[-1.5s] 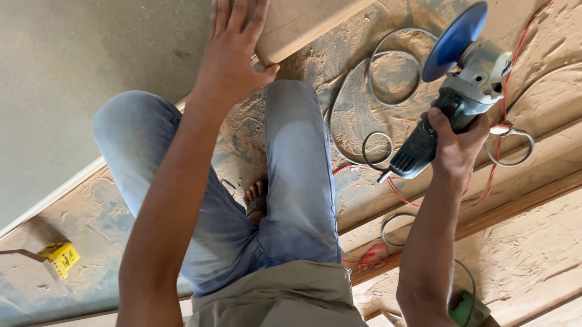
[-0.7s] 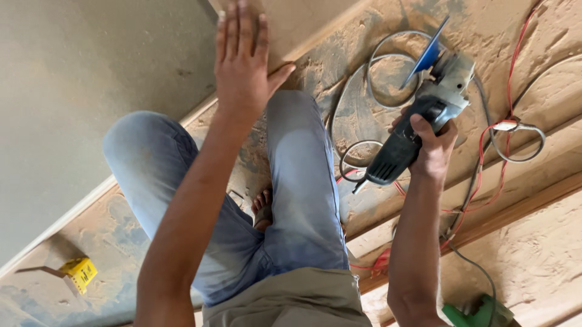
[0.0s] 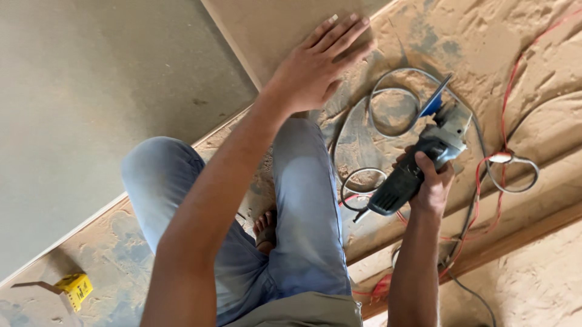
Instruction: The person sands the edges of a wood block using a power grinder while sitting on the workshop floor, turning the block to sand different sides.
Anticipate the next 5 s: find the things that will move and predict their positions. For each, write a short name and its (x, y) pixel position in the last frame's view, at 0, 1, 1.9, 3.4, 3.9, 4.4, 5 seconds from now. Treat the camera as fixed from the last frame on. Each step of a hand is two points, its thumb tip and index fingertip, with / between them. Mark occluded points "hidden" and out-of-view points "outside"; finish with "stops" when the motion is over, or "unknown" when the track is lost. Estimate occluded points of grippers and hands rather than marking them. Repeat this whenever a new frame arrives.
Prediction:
angle grinder with blue disc: (427, 153) (442, 163) (437, 179) (441, 149) (441, 156) (412, 156) (421, 147)
flat wooden board: (286, 23) (282, 36) (256, 23) (231, 35) (116, 27) (114, 51) (116, 49)
left hand: (339, 76)/(372, 40) (288, 103)/(313, 75) (222, 3)/outside outside outside outside (170, 65)/(82, 27)
right hand: (419, 155)/(419, 148) (432, 164)/(435, 156) (437, 188)/(451, 159) (431, 146)/(438, 139) (435, 150)/(439, 143) (404, 154)/(418, 138) (409, 149)/(421, 132)

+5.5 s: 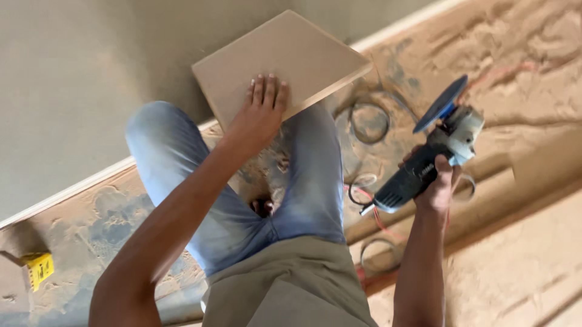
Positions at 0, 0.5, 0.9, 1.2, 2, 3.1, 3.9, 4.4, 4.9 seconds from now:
angle grinder with blue disc: (435, 153) (436, 192) (440, 187) (439, 166) (366, 136) (432, 118) (390, 123) (367, 128) (412, 115)
flat wooden board: (277, 71) (307, 101) (309, 84) (312, 65) (314, 63) (312, 59) (311, 58) (313, 56) (308, 55)
left hand: (274, 114)/(282, 80) (290, 133)/(305, 113) (279, 126)/(303, 86) (289, 113)/(294, 62) (289, 111)/(299, 60) (288, 109)/(300, 59) (292, 106)/(300, 57) stops
right hand: (440, 156)/(426, 145) (442, 199)/(432, 184) (450, 192)/(431, 181) (434, 168)/(432, 161) (356, 160)/(384, 145) (413, 135)/(441, 119) (374, 141)/(402, 131) (357, 149)/(382, 132) (394, 132)/(421, 119)

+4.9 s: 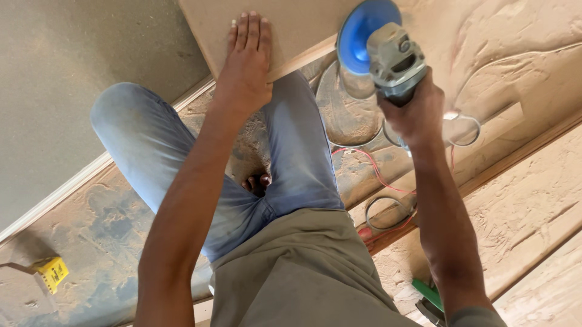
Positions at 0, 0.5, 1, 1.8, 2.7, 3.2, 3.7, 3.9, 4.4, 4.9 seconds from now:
angle grinder with blue disc: (397, 70) (436, 60) (351, 89) (377, 82) (456, 58) (377, 87) (376, 83) (432, 60) (382, 84) (362, 86)
flat wooden board: (271, 18) (274, 19) (276, 21) (279, 24) (290, 15) (288, 19) (287, 19) (284, 18) stops
right hand: (379, 92)/(406, 73) (409, 86)/(442, 69) (346, 114)/(370, 88) (363, 105)/(390, 83) (425, 82)/(458, 61) (365, 108)/(391, 88) (366, 105)/(389, 83) (409, 81)/(436, 63) (369, 110)/(397, 91) (356, 110)/(381, 89)

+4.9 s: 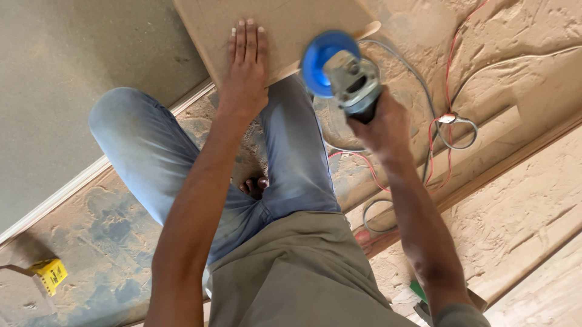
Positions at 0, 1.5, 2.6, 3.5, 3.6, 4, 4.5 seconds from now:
angle grinder with blue disc: (353, 91) (437, 60) (450, 60) (349, 89) (380, 76) (455, 68) (358, 87)
left hand: (257, 80)/(259, 30) (255, 75)/(261, 34) (255, 75)/(260, 30) (256, 81)/(258, 32) (254, 79)/(257, 31) (262, 84)/(257, 23) (260, 81)/(257, 18)
right hand: (347, 115)/(371, 94) (413, 86)/(440, 66) (426, 85)/(452, 67) (347, 117)/(370, 94) (371, 107)/(396, 86) (427, 85)/(456, 68) (347, 110)/(376, 84)

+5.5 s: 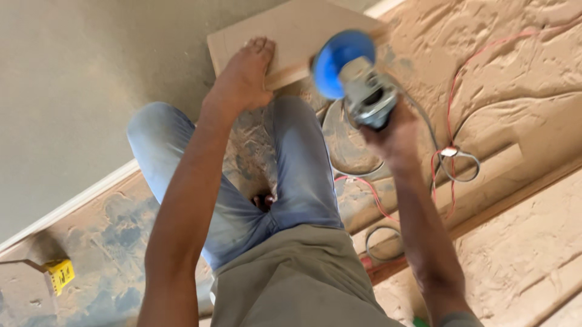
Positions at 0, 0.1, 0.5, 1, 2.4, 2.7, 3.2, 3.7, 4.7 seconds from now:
angle grinder with blue disc: (369, 100) (353, 105) (394, 88) (414, 85) (354, 96) (441, 76) (329, 105) (429, 82) (416, 127)
flat wooden board: (289, 44) (293, 40) (286, 39) (287, 39) (293, 31) (288, 32) (286, 30) (280, 31) (268, 26)
left hand: (269, 94)/(270, 40) (268, 94)/(270, 40) (266, 91)/(269, 38) (267, 89)/(269, 37) (265, 82)/(269, 30) (263, 85)/(267, 32) (262, 83)/(267, 33) (265, 91)/(266, 36) (268, 77)/(261, 33)
right hand: (362, 120)/(382, 96) (348, 123)/(370, 96) (380, 106)/(406, 88) (391, 104)/(418, 85) (353, 115)/(376, 91) (410, 92)/(443, 77) (334, 126)/(355, 101) (403, 103)/(433, 88) (400, 130)/(416, 123)

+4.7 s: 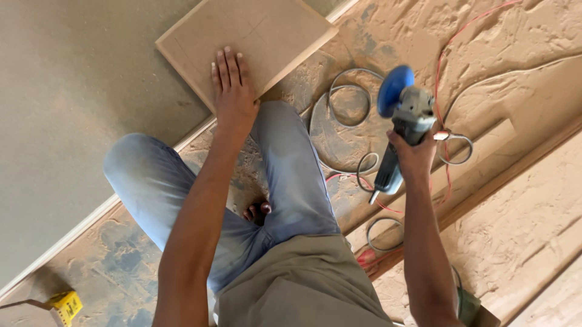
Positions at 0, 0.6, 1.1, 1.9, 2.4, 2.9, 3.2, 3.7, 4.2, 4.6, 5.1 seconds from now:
angle grinder with blue disc: (406, 127) (406, 121) (401, 119) (383, 95) (339, 95) (334, 96) (396, 60) (340, 96) (356, 89) (380, 69) (392, 97)
flat wooden board: (244, 45) (252, 35) (249, 42) (244, 53) (242, 54) (243, 54) (244, 54) (241, 51) (240, 53) (242, 50) (250, 47)
left hand: (252, 94)/(238, 54) (333, 37)/outside unknown
right hand: (391, 132)/(407, 122) (394, 126)/(399, 123) (392, 121)/(390, 118) (382, 94)/(378, 95) (336, 121)/(350, 97) (340, 122)/(352, 94) (382, 87)/(401, 68) (341, 117)/(352, 96) (354, 112)/(365, 92) (368, 86)/(385, 64) (381, 106)/(390, 94)

